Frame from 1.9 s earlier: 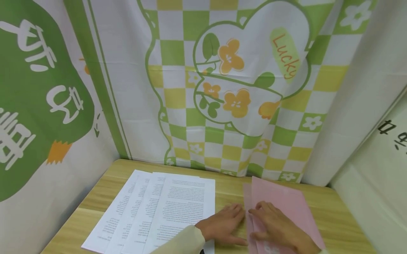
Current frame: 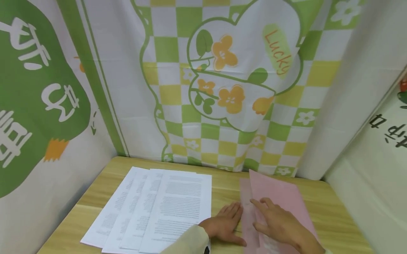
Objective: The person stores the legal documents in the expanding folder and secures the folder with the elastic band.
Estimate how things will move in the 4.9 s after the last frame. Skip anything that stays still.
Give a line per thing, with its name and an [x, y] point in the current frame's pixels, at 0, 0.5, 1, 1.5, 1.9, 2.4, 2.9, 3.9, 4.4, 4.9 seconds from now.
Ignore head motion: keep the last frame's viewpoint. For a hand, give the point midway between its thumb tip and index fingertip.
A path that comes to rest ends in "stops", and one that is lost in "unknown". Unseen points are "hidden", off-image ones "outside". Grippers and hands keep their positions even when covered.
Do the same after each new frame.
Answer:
pink expanding folder: [279, 212] [279, 214] [277, 217] [278, 220] [278, 221] [277, 220] [276, 218] stops
right hand: [253, 211] [264, 212] [276, 218] [287, 214] [289, 214] [294, 213] [292, 214] [288, 213] stops

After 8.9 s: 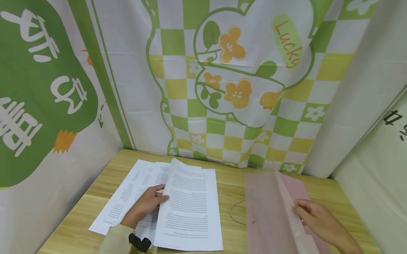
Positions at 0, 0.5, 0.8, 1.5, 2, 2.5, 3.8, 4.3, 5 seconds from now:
printed white document sheet: [190, 203] [194, 201] [198, 198] [211, 199] [221, 203] [226, 204] [226, 204] [227, 203] [230, 205]
left hand: [172, 190] [174, 188] [177, 186] [192, 185] [203, 188] [208, 188] [211, 186] [211, 182] [214, 182]

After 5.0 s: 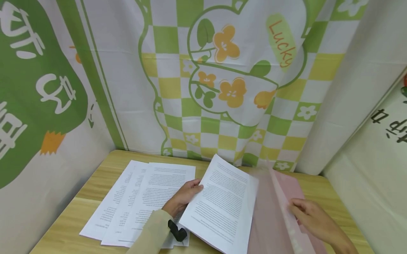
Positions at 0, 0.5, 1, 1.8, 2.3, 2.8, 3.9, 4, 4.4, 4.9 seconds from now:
printed white document sheet: [225, 204] [230, 205] [237, 205] [248, 208] [251, 209] [257, 210] [262, 211] stops
left hand: [209, 182] [212, 183] [217, 185] [225, 189] [228, 193] [234, 195] [243, 201] [243, 200] [242, 202] [242, 203]

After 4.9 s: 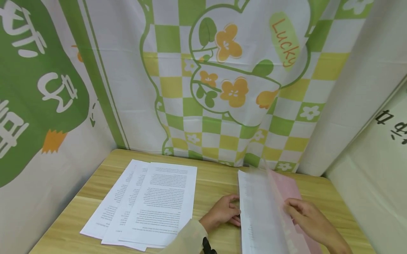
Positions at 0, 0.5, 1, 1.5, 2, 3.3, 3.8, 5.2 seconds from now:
left hand: [243, 204] [246, 204] [249, 205] [250, 206] [249, 206] [186, 201] [164, 196] [155, 200]

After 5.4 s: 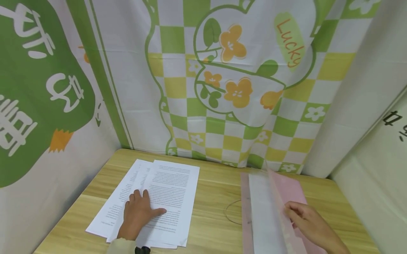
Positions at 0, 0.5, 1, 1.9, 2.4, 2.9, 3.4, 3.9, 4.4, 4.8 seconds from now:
left hand: [159, 202] [160, 202] [161, 201] [158, 196] [156, 195] [156, 193] [154, 190] [146, 189] [144, 190] [147, 192]

